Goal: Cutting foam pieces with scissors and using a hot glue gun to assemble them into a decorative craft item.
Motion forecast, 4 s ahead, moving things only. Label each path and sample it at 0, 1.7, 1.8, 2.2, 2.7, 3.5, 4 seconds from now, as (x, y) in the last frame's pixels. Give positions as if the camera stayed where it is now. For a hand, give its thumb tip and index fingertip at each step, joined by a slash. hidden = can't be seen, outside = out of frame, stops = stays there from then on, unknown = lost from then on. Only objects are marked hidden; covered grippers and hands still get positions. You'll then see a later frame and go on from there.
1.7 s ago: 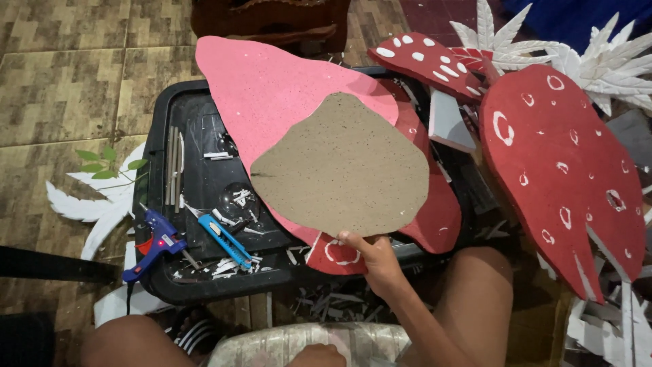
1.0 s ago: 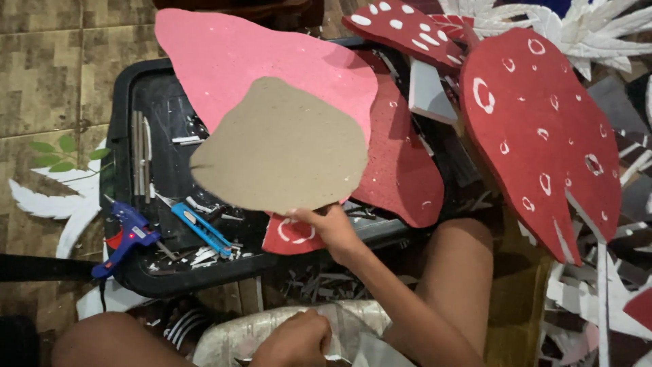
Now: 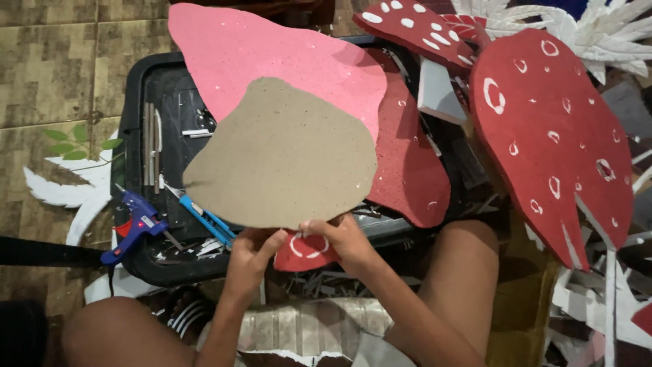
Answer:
beige mushroom-cap foam piece: (282, 159) (240, 75) (236, 74) (223, 78) (325, 112) (296, 131) outside
red triangular foam piece with white ring: (305, 249) (201, 271) (202, 267) (275, 214) (328, 224) (302, 233) (49, 219)
left hand: (284, 232)/(292, 228) (185, 193)/(206, 197) (183, 189)/(202, 197) (243, 171)/(235, 147) (318, 193)/(315, 186) (294, 204)/(293, 204) outside

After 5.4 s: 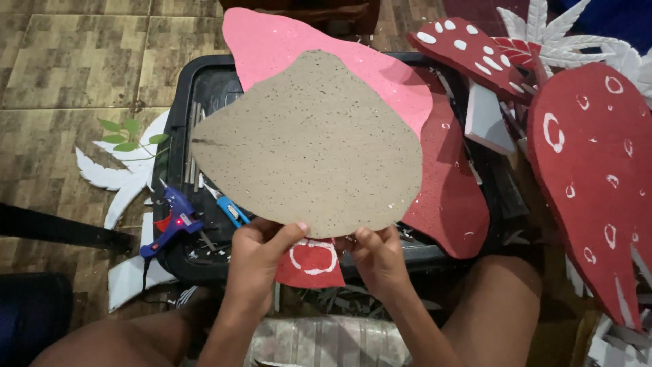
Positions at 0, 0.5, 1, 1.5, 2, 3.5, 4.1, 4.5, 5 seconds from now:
beige mushroom-cap foam piece: (311, 151) (334, 148) (339, 152) (359, 135) (372, 151) stops
red triangular foam piece with white ring: (311, 262) (325, 259) (327, 254) (314, 242) (213, 238) outside outside (35, 324) (242, 211)
blue hot glue gun: (177, 217) (177, 217) (177, 217) (177, 217) (177, 217) (98, 187) (54, 176) (259, 260) (416, 308)
left hand: (304, 224)/(302, 228) (325, 229)/(322, 225) (320, 231)/(319, 231) (306, 232)/(308, 221) (203, 239)/(191, 225) outside outside outside/(5, 309) (234, 212)/(231, 182)
right hand: (357, 229)/(351, 215) (347, 229)/(349, 233) (348, 226)/(348, 208) (385, 197)/(390, 217) (262, 279)/(255, 259) (51, 242)/(70, 236) outside/(31, 223) (224, 304)/(211, 259) (421, 339)/(366, 301)

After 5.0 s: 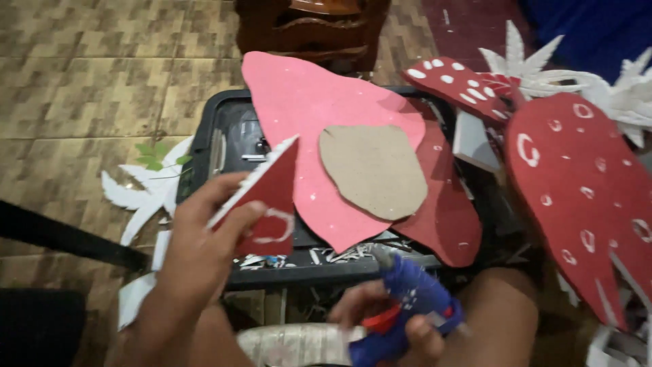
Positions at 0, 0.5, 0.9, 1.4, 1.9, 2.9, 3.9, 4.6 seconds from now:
red triangular foam piece with white ring: (267, 206) (332, 219) (343, 234) stops
blue hot glue gun: (413, 298) (411, 274) (397, 275) (392, 276) (395, 277) (393, 279) (395, 279) (392, 284)
left hand: (262, 206)/(259, 184) (322, 226)/(335, 202) (332, 240)/(351, 215) (333, 244)/(353, 217) (332, 247)/(354, 219) stops
right hand: (415, 319)/(368, 291) (394, 273)/(385, 274) (382, 272)/(376, 281) (375, 272)/(382, 287) (376, 272)/(384, 289) (375, 276)/(376, 290) (376, 276)/(371, 285) (371, 281)/(376, 297)

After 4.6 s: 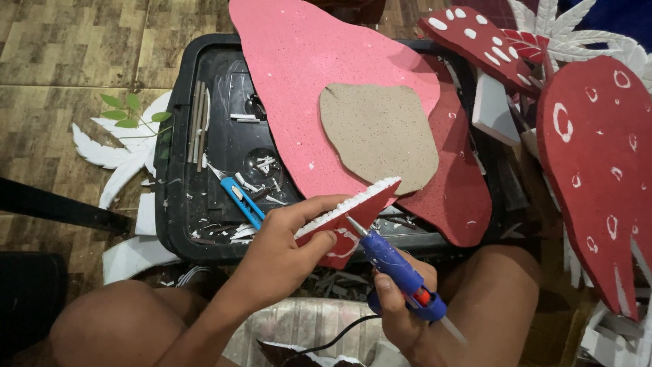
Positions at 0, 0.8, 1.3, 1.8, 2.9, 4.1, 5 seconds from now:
red triangular foam piece with white ring: (344, 221) (328, 211) (330, 215) (330, 215) (336, 210) (330, 211) (339, 229)
blue hot glue gun: (400, 275) (410, 273) (390, 277) (389, 272) (391, 275) (402, 273) (419, 264)
left hand: (331, 235)/(358, 203) (312, 220)/(329, 190) (319, 229)/(337, 197) (317, 227)/(334, 195) (323, 223)/(341, 195) (316, 217)/(332, 189) (324, 233)/(344, 205)
right hand: (378, 274)/(382, 290) (392, 274)/(382, 277) (370, 275)/(371, 291) (367, 269)/(382, 291) (374, 275)/(370, 287) (383, 273)/(379, 283) (401, 262)/(387, 270)

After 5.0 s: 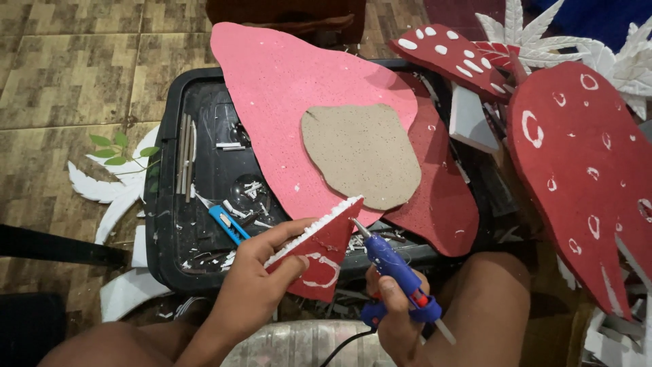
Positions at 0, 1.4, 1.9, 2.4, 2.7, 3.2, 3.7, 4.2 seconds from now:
red triangular foam piece with white ring: (318, 250) (317, 246) (317, 245) (309, 240) (309, 240) (312, 243) (315, 243) (320, 240)
blue hot glue gun: (400, 278) (397, 287) (396, 288) (385, 297) (390, 302) (391, 298) (398, 292) (379, 294)
left hand: (303, 256)/(321, 226) (301, 255)/(317, 224) (300, 253)/(318, 223) (295, 250)/(308, 217) (294, 248)/(306, 217) (296, 250)/(308, 217) (298, 249)/(311, 219) (304, 256)/(323, 222)
right hand: (381, 278)/(371, 286) (379, 284)/(374, 304) (377, 287)/(375, 307) (366, 299)/(370, 314) (371, 307)/(367, 313) (373, 297)/(367, 310) (382, 292)/(368, 295) (361, 296)/(359, 308)

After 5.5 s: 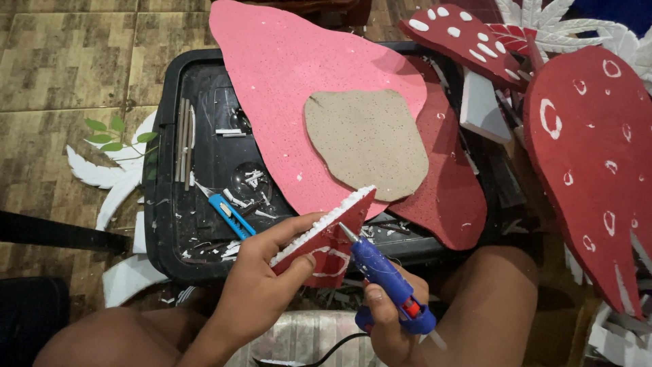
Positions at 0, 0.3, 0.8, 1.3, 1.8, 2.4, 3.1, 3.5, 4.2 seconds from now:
red triangular foam piece with white ring: (326, 240) (326, 242) (327, 247) (326, 250) (328, 252) (326, 258) (315, 256) stops
blue hot glue gun: (390, 283) (393, 284) (408, 281) (419, 273) (431, 281) (430, 284) (415, 279) (411, 276) (408, 273)
left hand: (313, 256)/(335, 220) (313, 258)/(333, 223) (310, 264)/(332, 229) (304, 265)/(328, 231) (305, 266)/(329, 232) (301, 267)/(330, 236) (292, 262)/(317, 232) stops
right hand: (370, 284)/(369, 300) (372, 281)/(370, 298) (389, 280)/(382, 300) (415, 274)/(391, 290) (415, 283)/(399, 289) (417, 289)/(400, 286) (402, 291)/(383, 277) (396, 281)/(384, 279) (392, 279)/(385, 275)

